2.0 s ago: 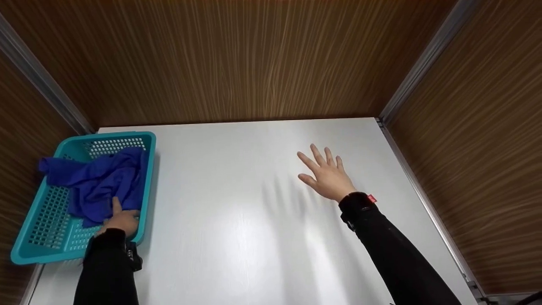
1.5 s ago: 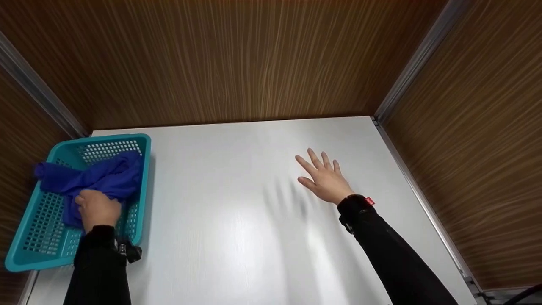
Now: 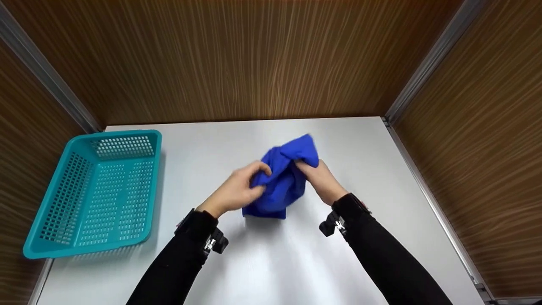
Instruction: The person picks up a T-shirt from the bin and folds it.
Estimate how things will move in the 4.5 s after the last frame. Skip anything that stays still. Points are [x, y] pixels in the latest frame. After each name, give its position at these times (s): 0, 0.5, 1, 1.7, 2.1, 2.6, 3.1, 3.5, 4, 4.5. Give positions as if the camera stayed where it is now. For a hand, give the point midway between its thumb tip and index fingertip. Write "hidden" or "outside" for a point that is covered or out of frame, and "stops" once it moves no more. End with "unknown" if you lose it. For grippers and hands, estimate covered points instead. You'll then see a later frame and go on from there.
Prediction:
blue T-shirt: hidden [289, 207] [282, 190] [274, 185] [276, 186] [263, 184] [269, 189] [280, 194] [281, 188] hidden

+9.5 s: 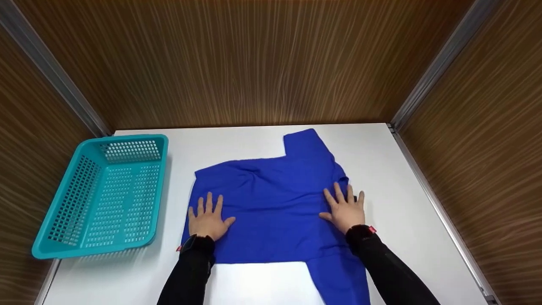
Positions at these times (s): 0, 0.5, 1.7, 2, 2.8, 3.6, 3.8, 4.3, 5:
blue T-shirt: [278, 212] [276, 205] [277, 194] [277, 194] [279, 195] [284, 203] stops
left hand: [233, 205] [229, 219] [208, 230] [207, 233] [205, 213] [206, 213] [206, 213] [198, 215] [201, 214]
right hand: [325, 203] [325, 214] [348, 243] [357, 232] [367, 204] [382, 202] [379, 197] [363, 177] [359, 177]

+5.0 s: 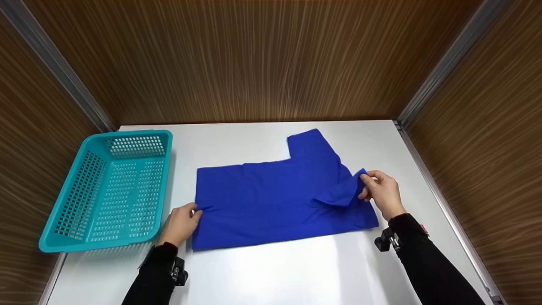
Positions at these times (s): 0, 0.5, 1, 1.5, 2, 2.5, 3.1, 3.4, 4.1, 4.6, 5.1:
blue T-shirt: [286, 201] [285, 201] [286, 202] [287, 203] [286, 210] [286, 213] [286, 220] [287, 223] [284, 235] stops
left hand: [205, 210] [213, 210] [226, 219] [231, 217] [234, 220] [236, 218] [228, 201] [223, 194] [210, 206] [209, 205] [208, 201]
right hand: [364, 174] [355, 191] [348, 215] [327, 205] [328, 199] [330, 200] [337, 194] [336, 187] [338, 190] [344, 183] [345, 182]

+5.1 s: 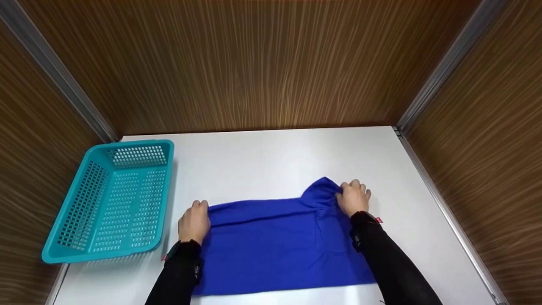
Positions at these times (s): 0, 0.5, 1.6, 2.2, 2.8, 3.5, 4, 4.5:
blue T-shirt: [285, 243] [288, 226] [280, 230] [280, 232] [276, 232] [275, 231] [278, 228] [276, 222]
left hand: [209, 210] [207, 186] [198, 204] [194, 203] [221, 215] [226, 219] [232, 230] [249, 238]
right hand: [345, 189] [352, 156] [356, 196] [358, 231] [328, 242] [333, 232] [332, 206] [304, 198]

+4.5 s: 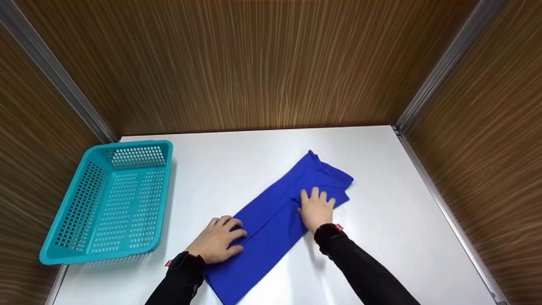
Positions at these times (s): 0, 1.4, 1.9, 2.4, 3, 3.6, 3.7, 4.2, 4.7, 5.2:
blue T-shirt: [275, 222] [287, 209] [288, 208] [287, 208] [287, 207] [287, 205] [287, 205] [287, 213] [287, 204] [287, 196]
left hand: [249, 239] [279, 258] [283, 267] [280, 253] [281, 253] [273, 255] [274, 255] [276, 258] [275, 214] [273, 189]
right hand: [304, 198] [292, 197] [287, 208] [306, 261] [311, 273] [319, 259] [320, 257] [321, 258] [316, 214] [314, 193]

